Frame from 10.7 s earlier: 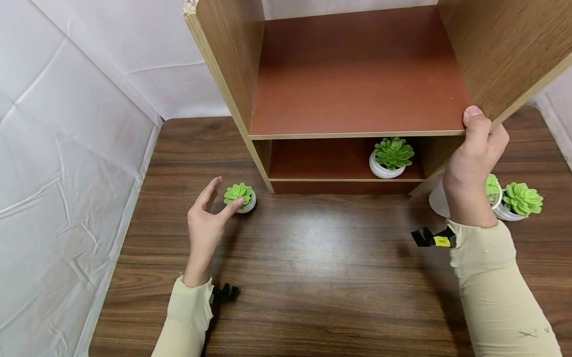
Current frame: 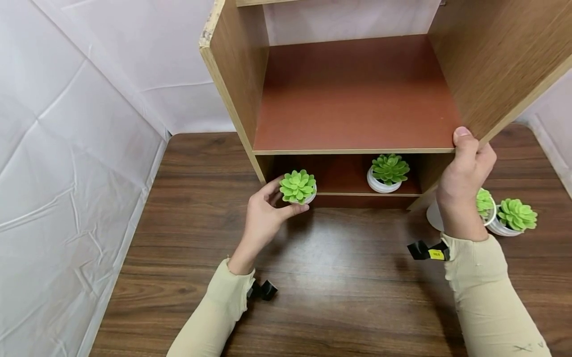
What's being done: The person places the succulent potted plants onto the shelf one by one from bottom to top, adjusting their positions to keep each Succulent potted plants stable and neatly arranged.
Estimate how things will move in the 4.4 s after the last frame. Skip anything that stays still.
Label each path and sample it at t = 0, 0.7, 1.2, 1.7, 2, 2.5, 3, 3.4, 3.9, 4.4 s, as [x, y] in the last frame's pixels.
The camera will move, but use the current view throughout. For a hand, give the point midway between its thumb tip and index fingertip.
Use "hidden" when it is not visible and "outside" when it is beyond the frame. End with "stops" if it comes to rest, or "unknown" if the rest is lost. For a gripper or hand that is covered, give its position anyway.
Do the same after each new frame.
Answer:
small succulent in white pot: [299, 187] [307, 183] [309, 180] [311, 176] stops
left hand: [300, 189] [309, 187] [311, 183] [312, 179] [311, 178] [313, 178] [313, 179] stops

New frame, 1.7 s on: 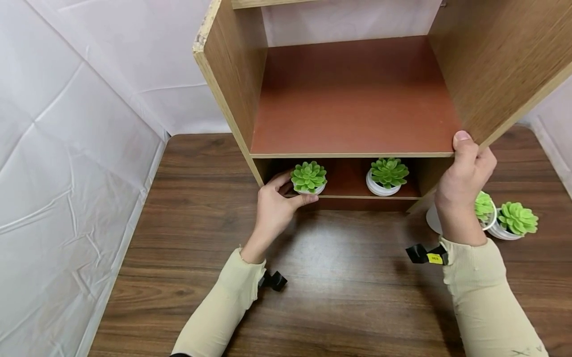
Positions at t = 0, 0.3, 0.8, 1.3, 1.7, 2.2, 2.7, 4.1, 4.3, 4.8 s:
left hand: [311, 182] [310, 180] [311, 180] [311, 181] [312, 181] [310, 181] [309, 184] [256, 166] [257, 156] [264, 139]

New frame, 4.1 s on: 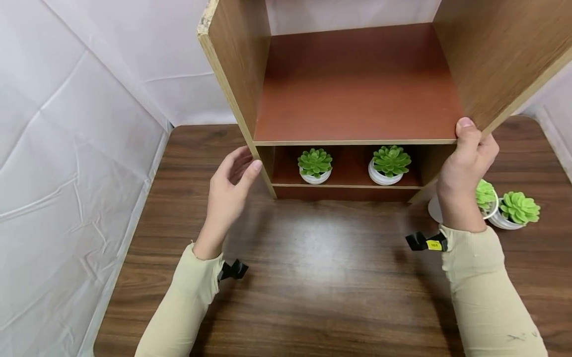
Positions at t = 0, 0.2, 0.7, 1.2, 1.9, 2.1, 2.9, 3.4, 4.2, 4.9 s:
left hand: [259, 156] [260, 146] [267, 129] [268, 115] stops
right hand: [454, 120] [455, 119] [454, 120] [453, 120] [455, 119] [455, 119] [454, 121] [458, 127] [461, 133] [470, 149]

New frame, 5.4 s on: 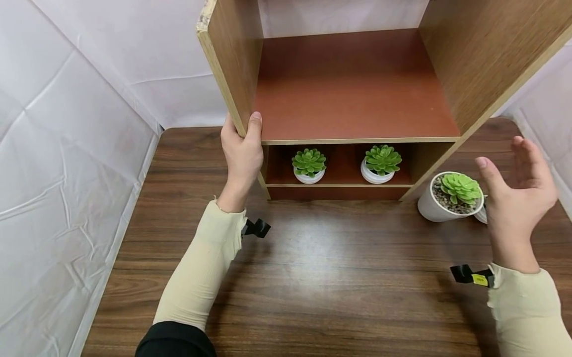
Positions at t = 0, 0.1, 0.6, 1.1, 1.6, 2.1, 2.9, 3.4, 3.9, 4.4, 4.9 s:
small succulent in white pot: [484, 212] [484, 212] [484, 212] [484, 212] [484, 212] [484, 212] [484, 212] [500, 207] stops
right hand: [490, 150] [495, 152] [510, 166] [522, 177] [527, 189] [516, 199] [502, 206] [491, 205] stops

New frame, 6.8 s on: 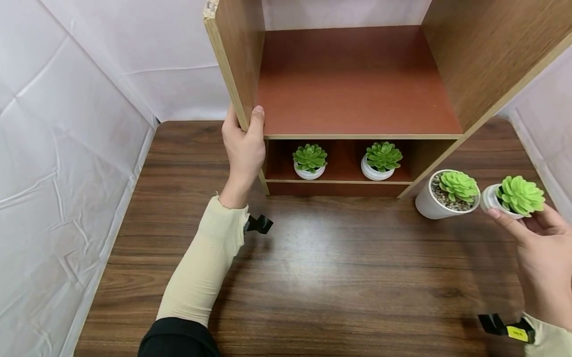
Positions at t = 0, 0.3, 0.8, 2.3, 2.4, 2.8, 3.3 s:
small succulent in white pot: [515, 197] [509, 197] [484, 193] [429, 172] [431, 169] [438, 157] [435, 138]
right hand: [498, 200] [494, 201] [471, 199] [420, 183] unknown

